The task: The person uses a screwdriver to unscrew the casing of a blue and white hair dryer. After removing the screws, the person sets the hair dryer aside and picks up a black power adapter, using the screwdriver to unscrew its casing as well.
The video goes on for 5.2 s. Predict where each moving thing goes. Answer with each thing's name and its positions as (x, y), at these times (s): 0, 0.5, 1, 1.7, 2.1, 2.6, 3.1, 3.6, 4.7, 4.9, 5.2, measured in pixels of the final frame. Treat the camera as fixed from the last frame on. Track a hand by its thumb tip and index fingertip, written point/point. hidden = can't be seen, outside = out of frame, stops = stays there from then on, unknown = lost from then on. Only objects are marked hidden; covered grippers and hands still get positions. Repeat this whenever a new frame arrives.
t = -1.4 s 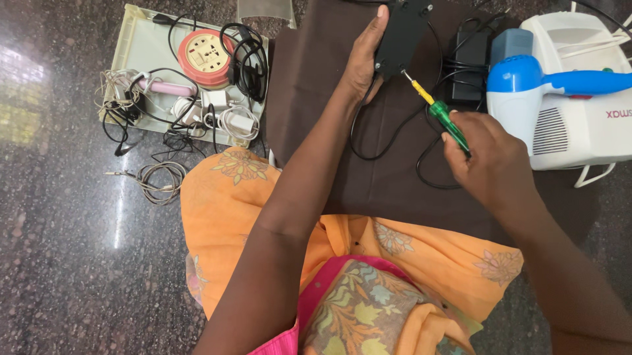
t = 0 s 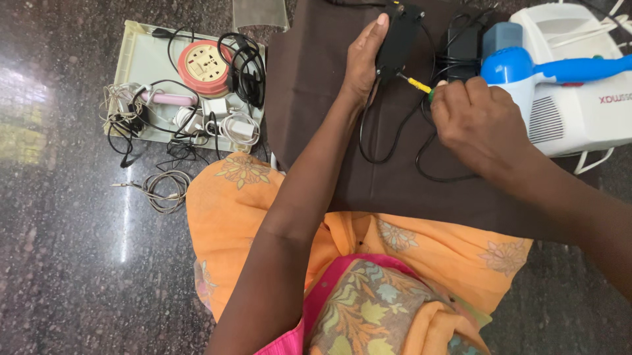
black corded device casing: (398, 42) (401, 42) (394, 44) (393, 52) (390, 53) (391, 53) (386, 52) (389, 52) (385, 53) (386, 54) (390, 57)
green and yellow screwdriver: (432, 94) (424, 116) (438, 101) (430, 101) (431, 117) (435, 99) (434, 110) (429, 113) (436, 117) (435, 113) (425, 121)
left hand: (382, 18)/(399, 30) (382, 26)/(395, 22) (373, 21)/(393, 27) (376, 28)/(392, 39) (373, 29)/(389, 40) (374, 28)/(389, 37) (368, 25)/(388, 45) (369, 26)/(390, 44) (361, 30)/(394, 42) (364, 29)/(392, 46) (369, 31)/(393, 49)
right hand: (452, 108)/(449, 95) (423, 126)/(424, 121) (446, 114)/(448, 96) (446, 120)/(445, 110) (440, 117)/(430, 116) (444, 113)/(442, 93) (437, 129)/(437, 109) (439, 113)/(428, 117) (440, 134)/(446, 115) (447, 130)/(447, 115) (436, 121)/(426, 120)

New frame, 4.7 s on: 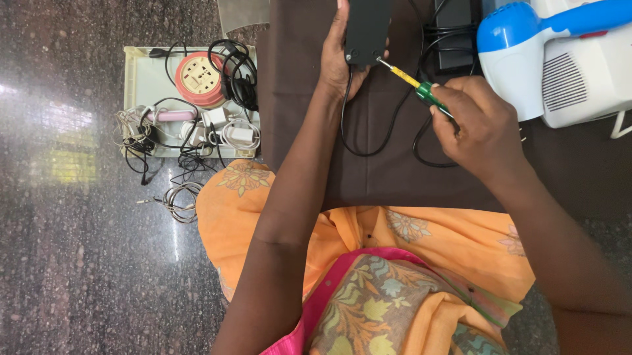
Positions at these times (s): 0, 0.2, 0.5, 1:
right hand: (432, 108)/(433, 87) (439, 103)/(436, 86) (429, 94)/(421, 94) (444, 105)/(450, 93)

